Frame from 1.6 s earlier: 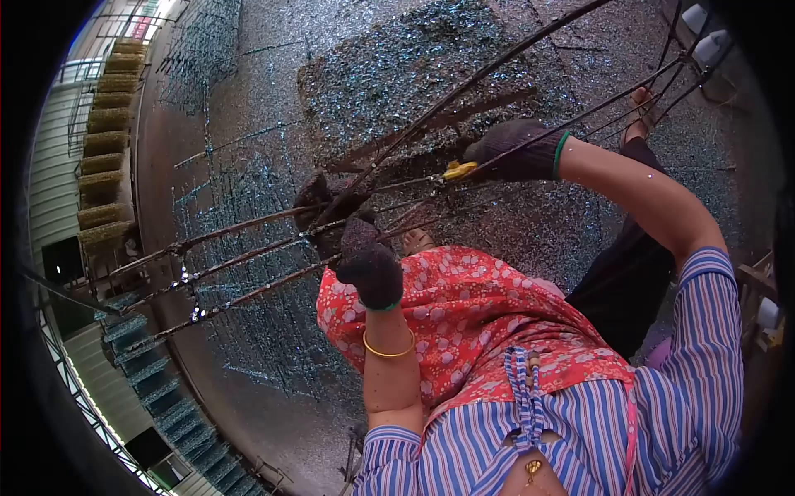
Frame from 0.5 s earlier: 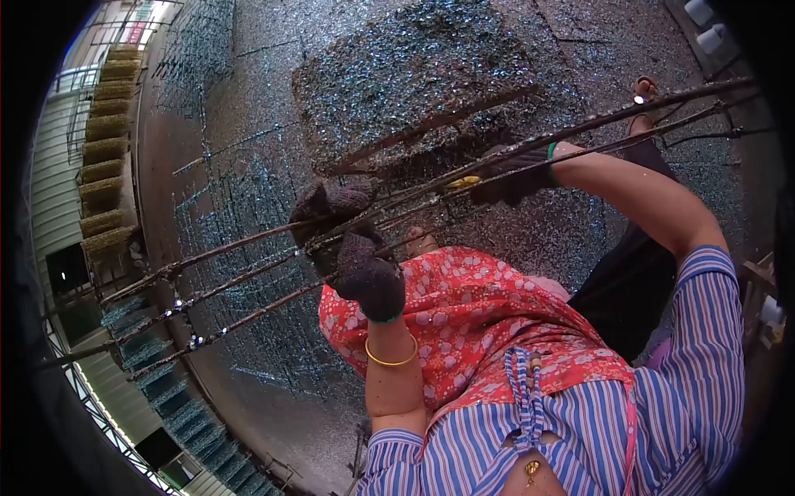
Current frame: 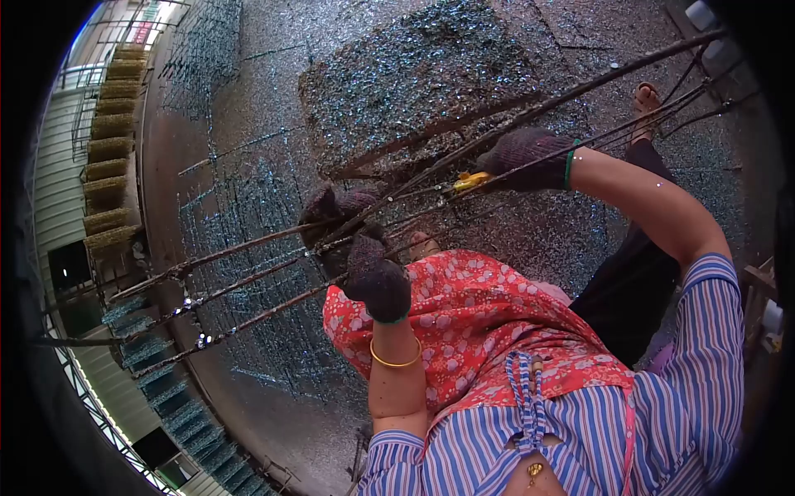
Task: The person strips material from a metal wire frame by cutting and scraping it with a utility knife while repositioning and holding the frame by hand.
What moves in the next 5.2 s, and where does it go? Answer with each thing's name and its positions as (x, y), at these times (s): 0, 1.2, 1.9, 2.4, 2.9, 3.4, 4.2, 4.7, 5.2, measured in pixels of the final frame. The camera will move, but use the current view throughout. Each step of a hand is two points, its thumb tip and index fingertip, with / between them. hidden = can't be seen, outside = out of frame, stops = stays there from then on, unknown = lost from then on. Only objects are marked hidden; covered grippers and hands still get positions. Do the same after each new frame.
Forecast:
dark metal wire frame: (429, 192) (433, 198) (447, 189) (446, 167) (453, 132) (468, 157) (511, 166) (508, 221) (526, 177)
yellow utility knife: (472, 181) (491, 201) (488, 185) (487, 220) (463, 218) (459, 277) (234, 348) (231, 335) (244, 369)
left hand: (384, 239)/(373, 230) (383, 237)/(369, 231) (361, 238)/(357, 224) (388, 216)/(376, 207) (400, 185)/(391, 177) (380, 231)/(379, 225) (372, 216)/(379, 209) (352, 254)/(369, 256) (369, 221)/(372, 214)
right hand: (490, 185)/(499, 173) (498, 219)/(502, 214) (487, 217)/(490, 212) (490, 249)/(501, 227) (482, 247)/(486, 235) (484, 302)/(488, 277) (279, 393)/(299, 347) (274, 377)/(279, 322) (279, 409)/(327, 374)

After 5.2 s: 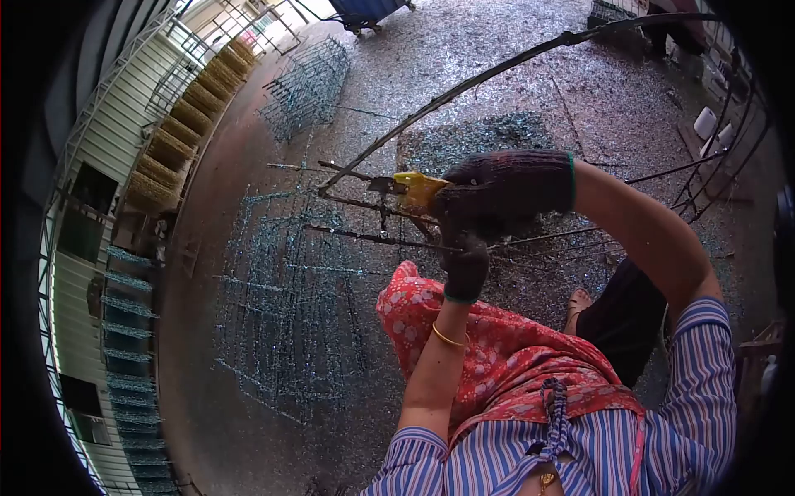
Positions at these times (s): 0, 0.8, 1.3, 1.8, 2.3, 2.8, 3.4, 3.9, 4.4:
dark metal wire frame: (553, 226) (546, 192) (535, 192) (523, 187) (538, 190) (543, 191) (531, 192) (526, 194) (536, 209)
yellow utility knife: (420, 190) (413, 210) (414, 212) (402, 253) (401, 157) (378, 168) (377, 176) (406, 183) (552, 244)
left hand: (438, 240)/(444, 232) (464, 245)/(465, 219) (452, 238)/(468, 215) (434, 239)/(453, 216) (444, 219)/(445, 203) (439, 225)/(443, 210) (437, 226)/(439, 207) (455, 222)/(443, 203) (469, 214)/(456, 191)
right hand: (439, 209)/(455, 227) (439, 224)/(435, 253) (436, 227)/(431, 248) (439, 287)/(429, 294) (390, 207)/(396, 173) (377, 213)/(381, 187) (376, 206)/(377, 170) (397, 213)/(397, 183) (548, 260)/(552, 247)

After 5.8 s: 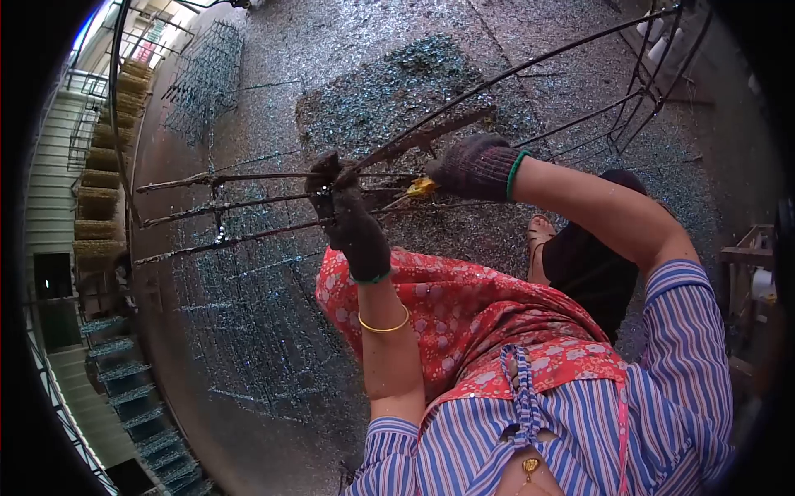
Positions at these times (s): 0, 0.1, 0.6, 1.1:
dark metal wire frame: (416, 161) (416, 163) (411, 170) (419, 180)
yellow utility knife: (421, 187) (420, 189) (432, 194) (478, 197)
left hand: (338, 188)/(326, 164) (338, 192)/(330, 169) (346, 192)/(342, 176) (345, 202)/(324, 187)
right hand: (446, 182)/(446, 171) (444, 183)/(443, 170) (452, 198)/(455, 188) (486, 217)/(487, 203)

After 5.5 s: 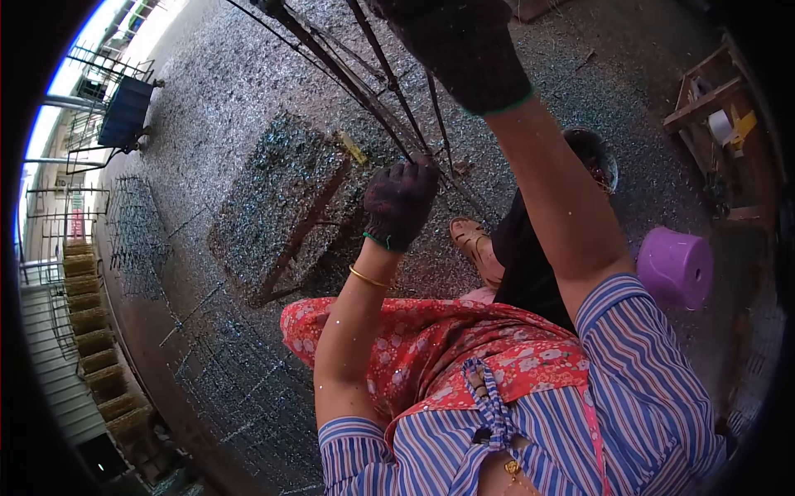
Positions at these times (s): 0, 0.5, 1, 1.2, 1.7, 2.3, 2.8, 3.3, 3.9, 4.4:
dark metal wire frame: (379, 93) (378, 80) (377, 67) (388, 63) (390, 67) (388, 77) (397, 83) (406, 88) (416, 88) (424, 88)
left hand: (425, 174)/(422, 163) (433, 204)/(422, 202) (426, 159)/(425, 153) (422, 153)/(422, 161) (423, 152)/(418, 150) (425, 165)/(418, 171) (417, 213)/(408, 219) (429, 155)/(413, 160) (406, 184)/(410, 188) (422, 136)/(455, 140)

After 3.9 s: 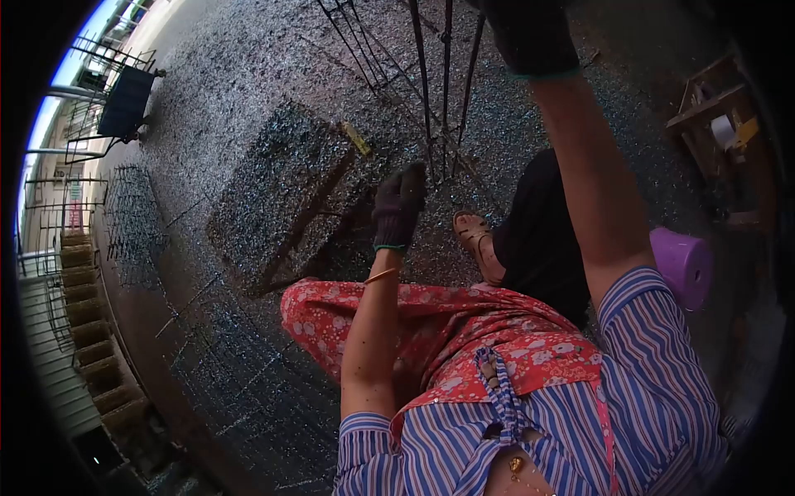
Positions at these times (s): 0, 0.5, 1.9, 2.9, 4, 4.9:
dark metal wire frame: (427, 77) (435, 78) (430, 78) (409, 58) (423, 79) (312, 46)
yellow utility knife: hidden hidden hidden outside outside (530, 31)
left hand: (414, 174)/(417, 178) (432, 126)/(465, 131) (425, 151)/(446, 156) (409, 193)/(392, 201) (439, 37)/outside unknown

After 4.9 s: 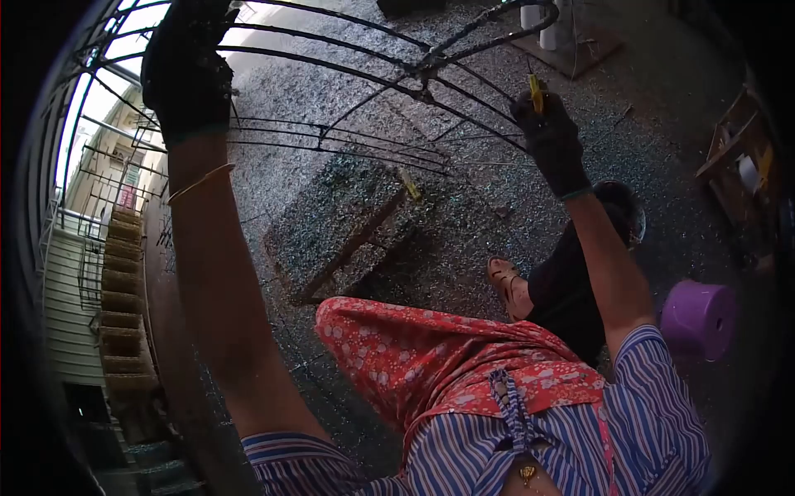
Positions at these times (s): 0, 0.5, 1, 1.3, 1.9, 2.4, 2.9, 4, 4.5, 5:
dark metal wire frame: (373, 105) (276, 213) (243, 246) (247, 234) (236, 248) (234, 257) (232, 254) stops
yellow utility knife: (535, 92) (300, 80) (246, 124) (219, 116) (235, 224) (236, 237) (230, 244) (238, 251) (237, 248) (231, 245)
left hand: (166, 40)/outside (135, 254)/(143, 242) (159, 283)/(157, 277) (185, 240)/(175, 238) (183, 252)/(174, 250) (184, 262)/(178, 259) (187, 267)/(180, 263) (193, 271)/(182, 268) (190, 265)/(183, 264) (188, 265)/(185, 262)
right hand: (516, 108)/(524, 101) (319, 104)/(326, 78) (253, 136)/(260, 113) (224, 152)/(224, 130) (234, 235)/(251, 247) (241, 255)/(250, 264) (237, 266)/(238, 274) (241, 265)/(250, 274) (239, 264)/(250, 274) (234, 264)/(242, 272)

